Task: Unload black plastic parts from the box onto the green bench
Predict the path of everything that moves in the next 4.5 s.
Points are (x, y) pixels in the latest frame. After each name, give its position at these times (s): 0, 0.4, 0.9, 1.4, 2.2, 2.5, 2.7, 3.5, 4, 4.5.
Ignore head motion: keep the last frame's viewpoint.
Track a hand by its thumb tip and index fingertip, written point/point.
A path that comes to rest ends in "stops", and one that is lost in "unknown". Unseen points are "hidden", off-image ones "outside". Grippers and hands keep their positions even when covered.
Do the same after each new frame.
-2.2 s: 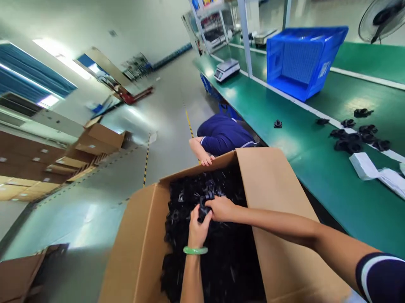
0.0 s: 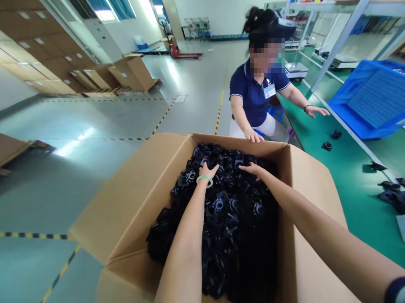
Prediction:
handful of black plastic parts: (228, 169) (228, 169) (226, 172) (243, 171) outside outside outside hidden hidden hidden
left hand: (218, 165)/(206, 163) (226, 165)/(216, 164) (222, 169)/(222, 169) (251, 165)/(247, 158) outside outside outside (205, 188)/(195, 194) (215, 192)/(208, 193) (217, 191)/(216, 194)
right hand: (239, 167)/(250, 162) (226, 171)/(238, 168) unknown

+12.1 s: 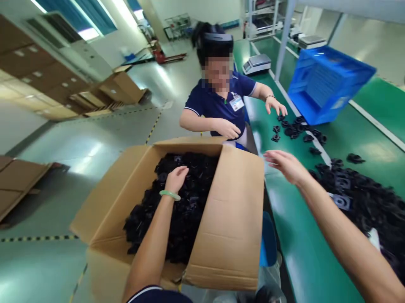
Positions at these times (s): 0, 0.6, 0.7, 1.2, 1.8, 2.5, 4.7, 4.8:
large open cardboard box: (174, 215) (174, 215) (174, 215) (174, 215) (174, 215) (174, 215) hidden (152, 196)
handful of black plastic parts: hidden (179, 183) (179, 183) (180, 184) (171, 182) (322, 211) hidden hidden
left hand: (191, 169)/(190, 168) (176, 174)/(170, 178) (182, 174)/(177, 178) (185, 177)/(185, 179) (176, 178)/(179, 176) (311, 194)/(306, 182) unknown
right hand: (272, 155)/(268, 156) (190, 176)/(204, 176) (188, 177)/(203, 176) (184, 178)/(199, 179) (176, 178)/(183, 180) (317, 202)/(310, 198) unknown

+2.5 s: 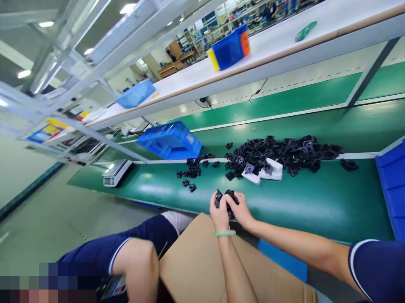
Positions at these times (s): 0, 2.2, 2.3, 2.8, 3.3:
large open cardboard box: (218, 269) hidden outside outside outside

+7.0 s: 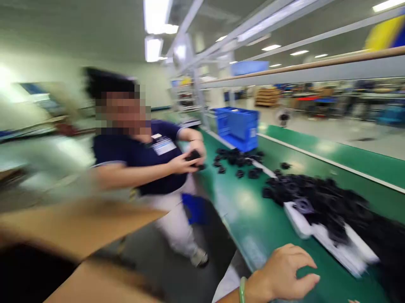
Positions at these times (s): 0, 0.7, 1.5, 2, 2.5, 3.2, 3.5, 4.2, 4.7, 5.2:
large open cardboard box: (63, 257) (63, 257) (63, 257) (39, 269) (51, 257) outside outside outside outside outside

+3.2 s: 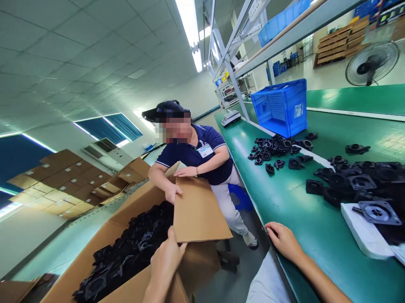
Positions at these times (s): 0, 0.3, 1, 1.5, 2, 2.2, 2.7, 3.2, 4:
large open cardboard box: (136, 248) (129, 256) (128, 267) (129, 264) (121, 260) (119, 262) (122, 262) (122, 268) (157, 248)
left hand: (183, 238)/(174, 229) (182, 239)/(171, 226) (184, 240)/(177, 224) (185, 239)/(178, 222) (183, 241)/(179, 222) (184, 242)/(180, 223) (182, 242)/(178, 224) (185, 239)/(180, 224) (185, 235)/(180, 230)

